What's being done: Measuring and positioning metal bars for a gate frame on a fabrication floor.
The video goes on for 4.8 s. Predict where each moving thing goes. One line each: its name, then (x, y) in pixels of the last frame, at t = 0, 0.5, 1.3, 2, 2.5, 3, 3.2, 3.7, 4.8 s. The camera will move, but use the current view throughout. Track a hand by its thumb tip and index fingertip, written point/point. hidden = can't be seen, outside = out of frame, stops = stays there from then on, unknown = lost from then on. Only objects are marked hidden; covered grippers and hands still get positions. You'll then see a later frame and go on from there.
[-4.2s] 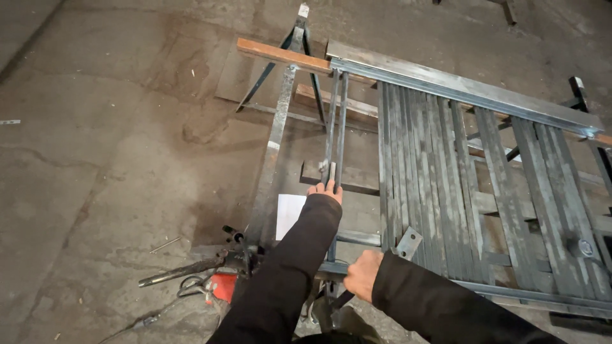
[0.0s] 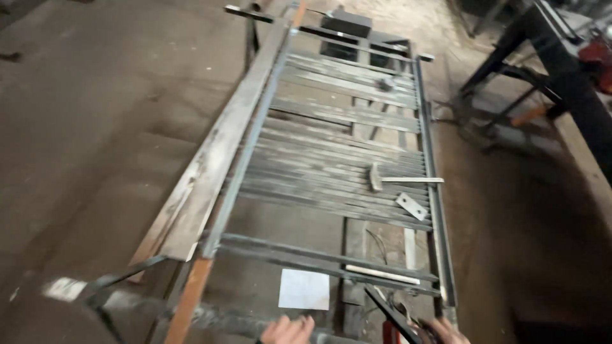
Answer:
short shiny metal spacer bar: (382, 275) (382, 275) (367, 265) (400, 259) (395, 257) (389, 260) (387, 262) (377, 260) (376, 254)
long gray steel bar: (325, 257) (310, 252) (318, 249) (327, 235) (329, 237) (335, 238) (334, 240) (333, 243) (328, 241)

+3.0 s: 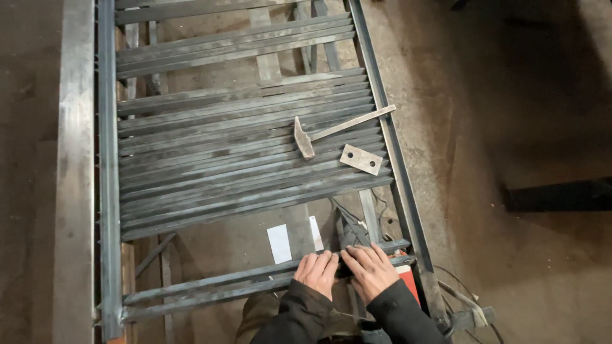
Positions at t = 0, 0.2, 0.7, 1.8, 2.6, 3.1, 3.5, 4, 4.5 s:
short shiny metal spacer bar: (346, 264) (344, 264) (331, 269) (325, 270) (326, 270) (326, 270) (327, 271) stops
long gray steel bar: (270, 270) (270, 271) (270, 274) (262, 276) (264, 275) (264, 274) (268, 275) (261, 276) (259, 277)
left hand: (331, 277)/(333, 253) (322, 288)/(320, 258) (262, 306)/(247, 280) (320, 299)/(314, 276) (277, 295)/(265, 271) (273, 289)/(263, 267) (266, 278)/(266, 266) (296, 274)/(293, 263) (336, 275)/(334, 250)

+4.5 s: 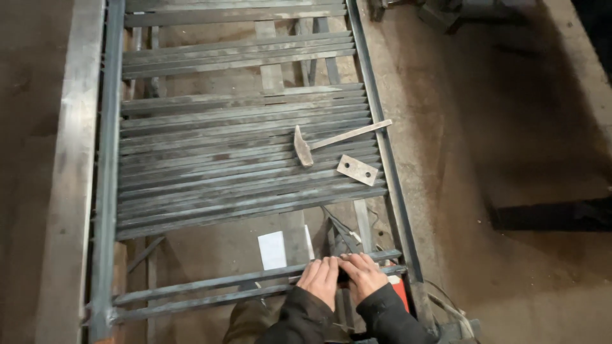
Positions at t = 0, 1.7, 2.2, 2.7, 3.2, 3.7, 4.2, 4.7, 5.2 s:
short shiny metal spacer bar: (330, 275) (333, 275) (335, 277) (338, 278) (341, 280) (339, 274) (344, 274) stops
long gray steel bar: (260, 276) (277, 275) (268, 283) (269, 282) (258, 281) (255, 277) (262, 276) (265, 277) (268, 277)
left hand: (334, 280)/(334, 255) (340, 285)/(336, 277) unknown
right hand: (356, 280)/(343, 259) (309, 266)/(305, 248) (190, 306)/(198, 289) (203, 302)/(207, 283) (319, 270)/(324, 272) (354, 322)/(355, 305) (353, 328)/(354, 307) (365, 316)/(373, 295) (369, 308)/(374, 286)

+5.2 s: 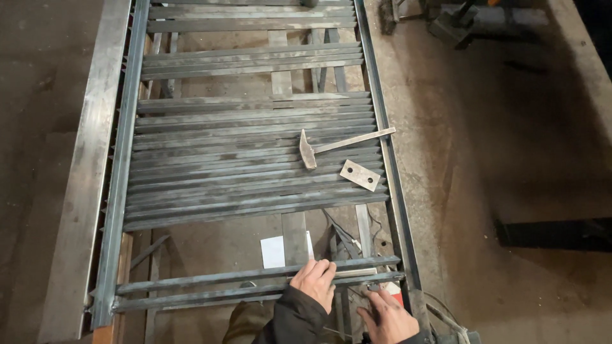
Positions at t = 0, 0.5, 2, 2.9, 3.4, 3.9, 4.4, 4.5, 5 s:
short shiny metal spacer bar: (337, 275) (337, 276) (330, 283) (333, 278) (329, 277) stops
left hand: (332, 289)/(332, 266) (328, 285)/(332, 266) (293, 293)/(285, 286) (292, 280)/(286, 281) (287, 281)/(279, 282) (266, 301)/(265, 269) (284, 302)/(275, 272) (289, 299)/(281, 270) (325, 277)/(326, 260)
right hand: (359, 310)/(364, 289) (340, 336)/(343, 312) (376, 280)/(385, 281) (377, 267)/(384, 270) (375, 270)/(382, 272) (344, 298)/(342, 262) (342, 292)/(339, 264) stops

